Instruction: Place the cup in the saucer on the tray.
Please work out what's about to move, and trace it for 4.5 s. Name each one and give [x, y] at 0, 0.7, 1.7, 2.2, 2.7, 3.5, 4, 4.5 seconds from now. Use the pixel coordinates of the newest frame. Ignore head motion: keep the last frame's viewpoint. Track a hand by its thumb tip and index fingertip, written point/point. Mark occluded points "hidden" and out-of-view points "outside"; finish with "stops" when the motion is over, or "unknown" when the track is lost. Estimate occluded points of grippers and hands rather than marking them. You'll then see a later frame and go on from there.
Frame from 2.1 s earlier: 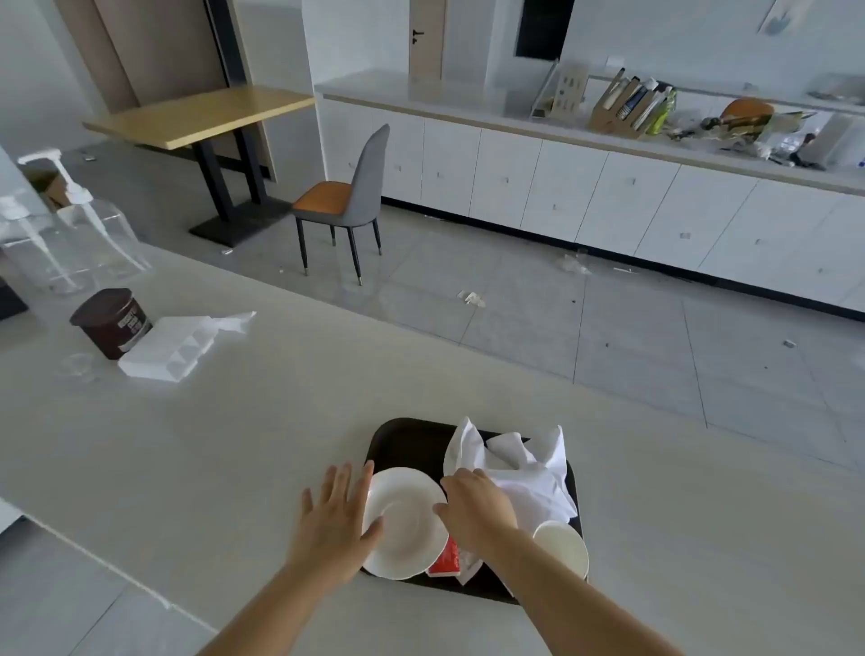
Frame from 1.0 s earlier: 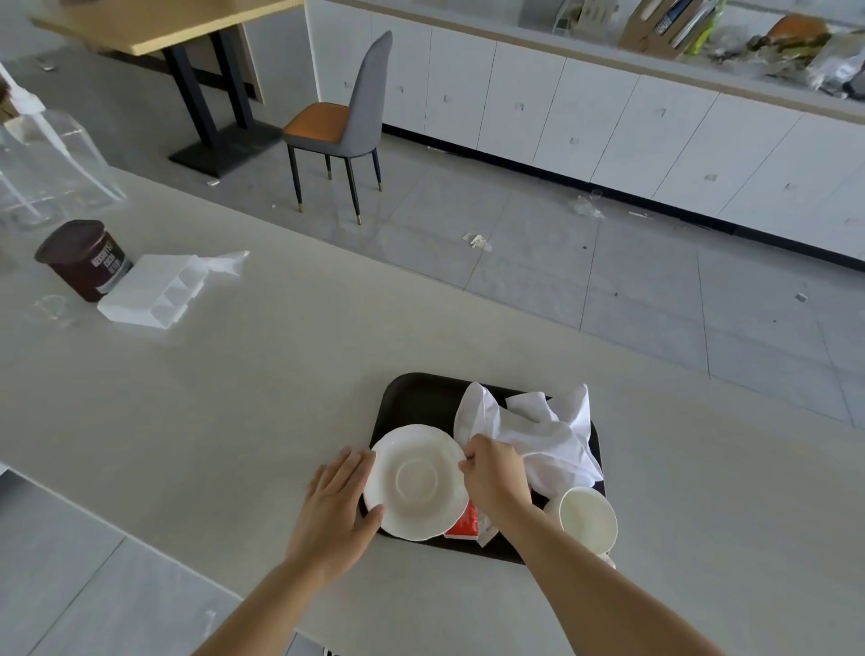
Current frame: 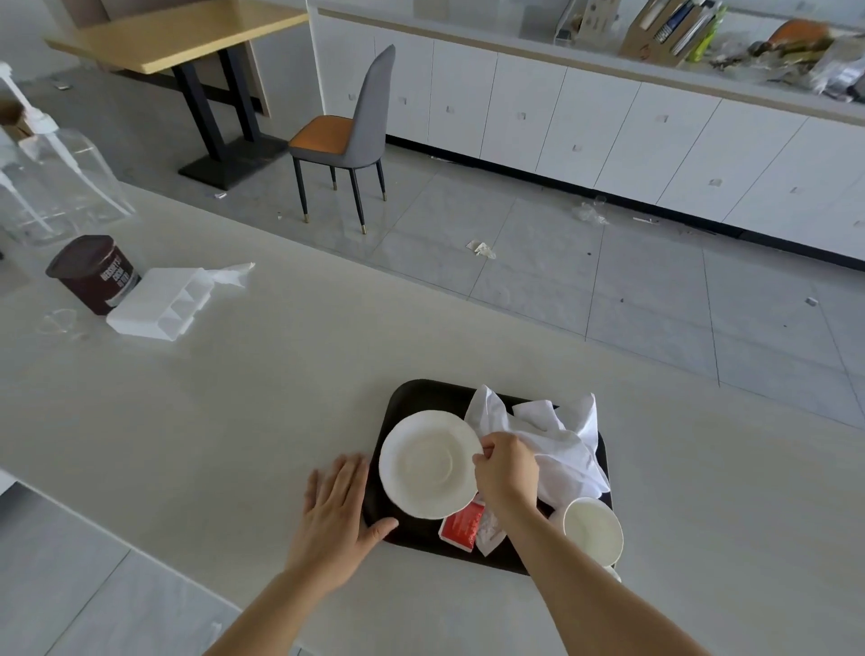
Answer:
white saucer: [431, 464] [435, 436] [431, 420] stops
white cup: [589, 534] [589, 534] [589, 534] [589, 534] [585, 530] [464, 416] [446, 406] [440, 405]
right hand: [485, 462]/[481, 468] [483, 447]/[480, 441] [482, 449]/[480, 437] [587, 549]/[617, 528] [602, 567]/[608, 582] [481, 443]/[495, 470] [452, 428]/[459, 450] [436, 425]/[442, 449]

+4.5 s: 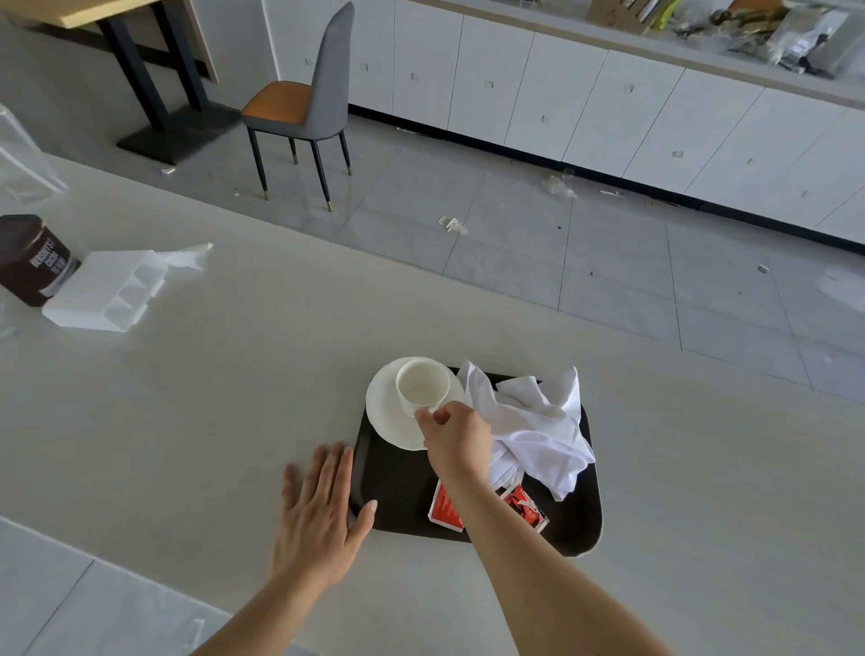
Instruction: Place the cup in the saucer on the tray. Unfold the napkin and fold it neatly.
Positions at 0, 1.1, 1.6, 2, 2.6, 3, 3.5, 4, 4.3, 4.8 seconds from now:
white cloth napkin: [531, 426] [531, 426] [529, 428] [545, 423] [732, 360] outside [770, 553] [858, 639] [832, 624] [771, 581]
left hand: [368, 500]/[343, 456] [370, 498]/[345, 455] [502, 463]/[499, 427] [490, 451]/[494, 438] [626, 351]/[635, 342] [781, 375]/[804, 379] [649, 589]/[626, 535] [666, 629]/[655, 635] [747, 524]/[753, 508] [695, 506]/[670, 445]
right hand: [421, 407]/[429, 432] [416, 408]/[428, 425] [544, 434]/[557, 403] [585, 436]/[576, 430] [765, 381]/[762, 348] outside outside outside outside [812, 532]/[832, 498]

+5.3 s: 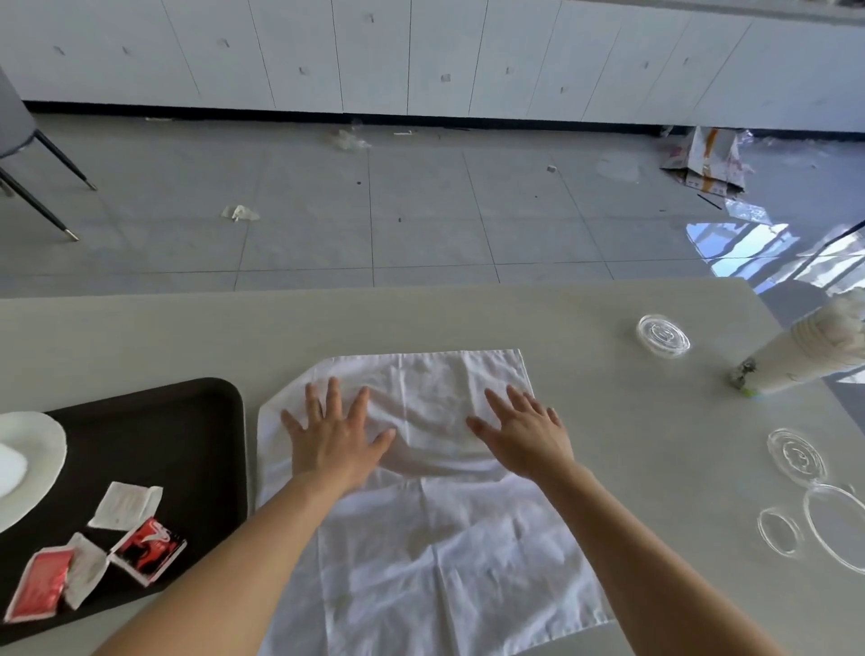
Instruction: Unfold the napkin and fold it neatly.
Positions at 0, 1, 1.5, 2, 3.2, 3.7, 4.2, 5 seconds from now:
white cloth napkin: [426, 494] [446, 496] [446, 493] [441, 488] [443, 516] [447, 523] [446, 506] [450, 528]
left hand: [391, 427]/[361, 384] [333, 362]/[343, 389] [315, 386]/[328, 362] [374, 452]/[361, 406] outside outside [321, 611]/[327, 613] [298, 586]/[299, 583]
right hand: [471, 418]/[490, 383] [504, 437]/[509, 396] [489, 431]/[499, 387] [480, 446]/[488, 399] outside/[598, 633] [606, 653]/[598, 635] outside/[598, 631] [609, 587]/[609, 596]

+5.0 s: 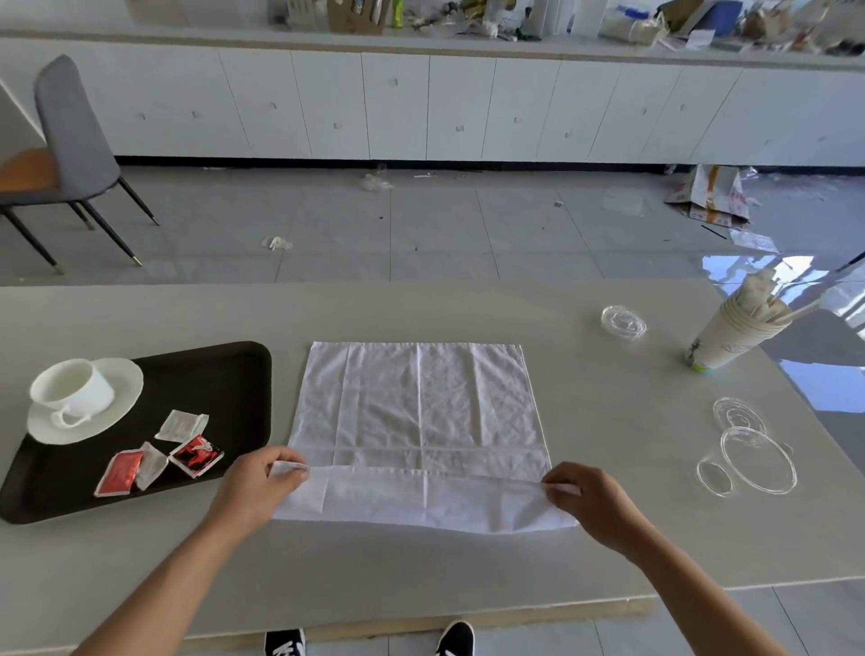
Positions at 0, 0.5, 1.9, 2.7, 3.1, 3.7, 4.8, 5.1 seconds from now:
white cloth napkin: [422, 440] [417, 420] [415, 388] [417, 395] [418, 400] [419, 403] [452, 398] [463, 394]
left hand: [304, 475]/[305, 470] [307, 402]/[307, 400] [335, 353]/[333, 338] [358, 406]/[346, 375] [360, 402]/[343, 373] [316, 460]/[296, 457] [385, 387]/[382, 384] [461, 385]/[464, 379]
right hand: [550, 495]/[546, 497] [527, 406]/[526, 406] [474, 359]/[478, 340] [469, 408]/[491, 379] [482, 418]/[509, 388] [485, 420]/[511, 385] [381, 323]/[386, 363] [440, 337]/[443, 342]

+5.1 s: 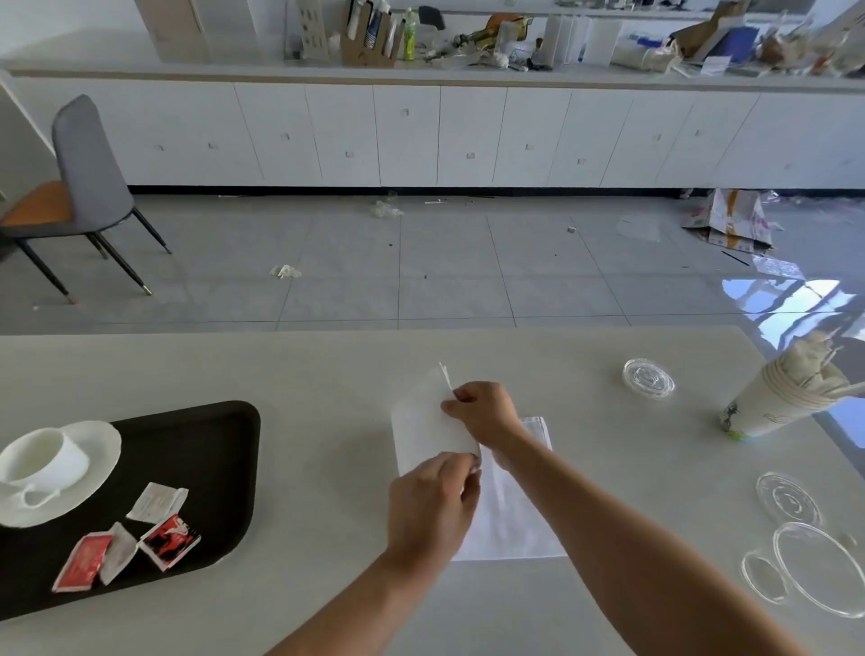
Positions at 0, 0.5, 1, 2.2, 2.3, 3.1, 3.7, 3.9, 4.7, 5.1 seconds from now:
white cloth napkin: [470, 480] [500, 483] [506, 485] [498, 478] [499, 484] [504, 518] [497, 507] [496, 506] [487, 507] [446, 517]
left hand: [468, 475]/[471, 470] [570, 537]/[572, 532] [498, 498]/[485, 453] [440, 533]/[436, 547] [438, 531]/[436, 542] [432, 551]/[434, 543] [433, 513]/[432, 508] [433, 509]/[427, 501] [472, 526]/[449, 480] [423, 526]/[400, 491]
right hand: [446, 408]/[449, 413] [548, 452]/[553, 452] [543, 472]/[558, 437] [549, 562]/[555, 518] [555, 562]/[556, 520] [575, 512]/[581, 517] [551, 474]/[568, 482] [552, 476]/[564, 480] [505, 498]/[522, 457] [465, 507]/[484, 461]

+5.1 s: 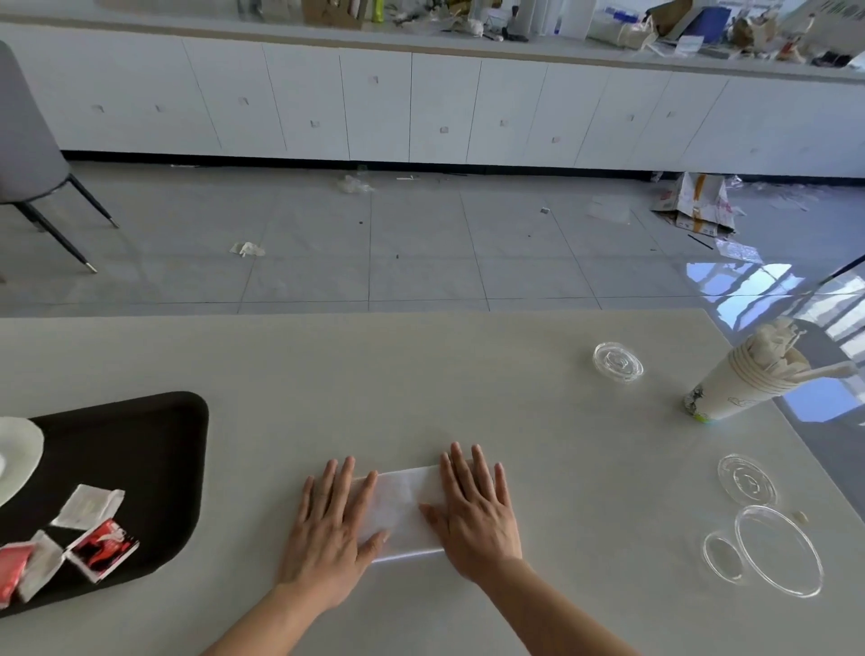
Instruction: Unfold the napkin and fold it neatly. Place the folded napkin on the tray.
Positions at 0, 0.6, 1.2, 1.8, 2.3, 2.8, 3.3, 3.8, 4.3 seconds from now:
white cloth napkin: [408, 511] [416, 510] [407, 508] [419, 494] [417, 504] [406, 513] [379, 536] [342, 528] [217, 505]
left hand: [383, 523]/[360, 485] [360, 527]/[350, 551] [339, 518]/[338, 523] [443, 523]/[441, 516] [473, 621]/[445, 536] [398, 584]/[401, 567] [349, 562]/[334, 535] [313, 557]/[303, 521] [186, 538]/[178, 501]
right hand: [428, 501]/[449, 452] [397, 496]/[400, 467] [485, 502]/[493, 482] [459, 526]/[469, 534] [450, 480]/[459, 451] [438, 513]/[457, 518] [411, 548]/[422, 550] [375, 545]/[385, 544] [260, 514]/[269, 516]

